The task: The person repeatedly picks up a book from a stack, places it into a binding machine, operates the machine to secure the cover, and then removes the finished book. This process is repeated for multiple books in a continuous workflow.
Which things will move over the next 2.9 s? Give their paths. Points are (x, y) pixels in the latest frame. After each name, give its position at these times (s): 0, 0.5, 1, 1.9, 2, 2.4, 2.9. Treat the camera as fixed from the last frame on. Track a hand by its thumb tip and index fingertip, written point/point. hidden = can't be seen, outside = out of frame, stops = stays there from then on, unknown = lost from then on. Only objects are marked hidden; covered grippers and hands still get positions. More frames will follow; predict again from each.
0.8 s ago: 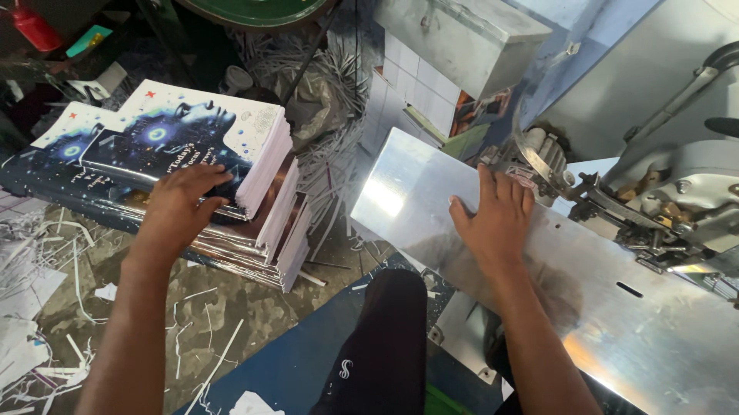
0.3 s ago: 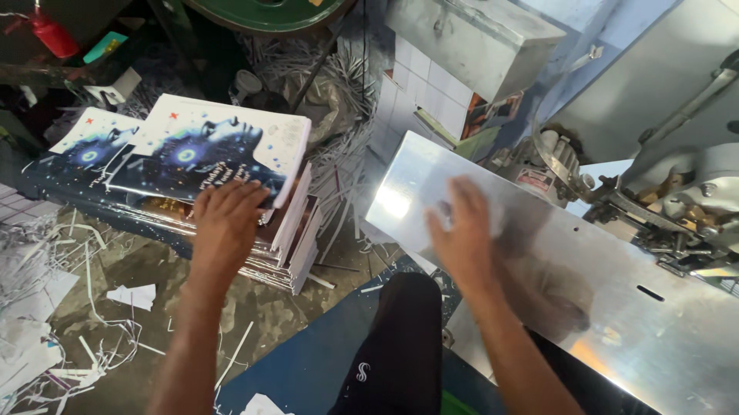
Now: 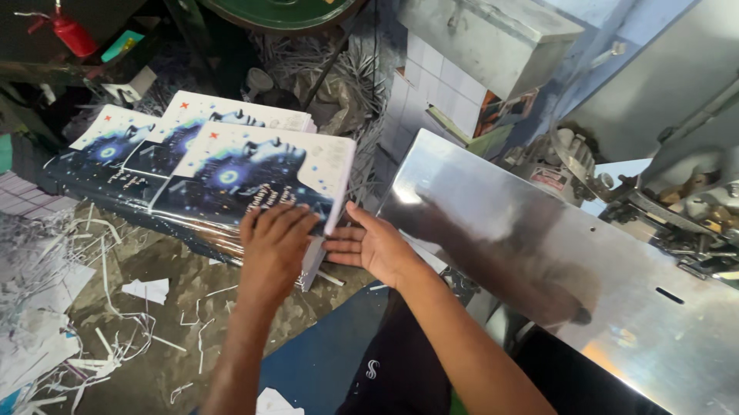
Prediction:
bundle of notebooks with blue face covers: (259, 178) (298, 200) (358, 228) (404, 229) (406, 226) (395, 221) (372, 200)
left hand: (310, 239)/(313, 216) (347, 275)/(340, 238) (328, 168)/(324, 138) (323, 191)/(324, 182) (321, 210)/(327, 194) (327, 242)/(329, 218) (303, 231)/(306, 206)
right hand: (355, 206)/(341, 218) (361, 234)/(353, 220) (431, 267)/(418, 249) (480, 284)/(465, 262) (484, 284)/(469, 261) (481, 272)/(465, 249) (469, 313)/(467, 266)

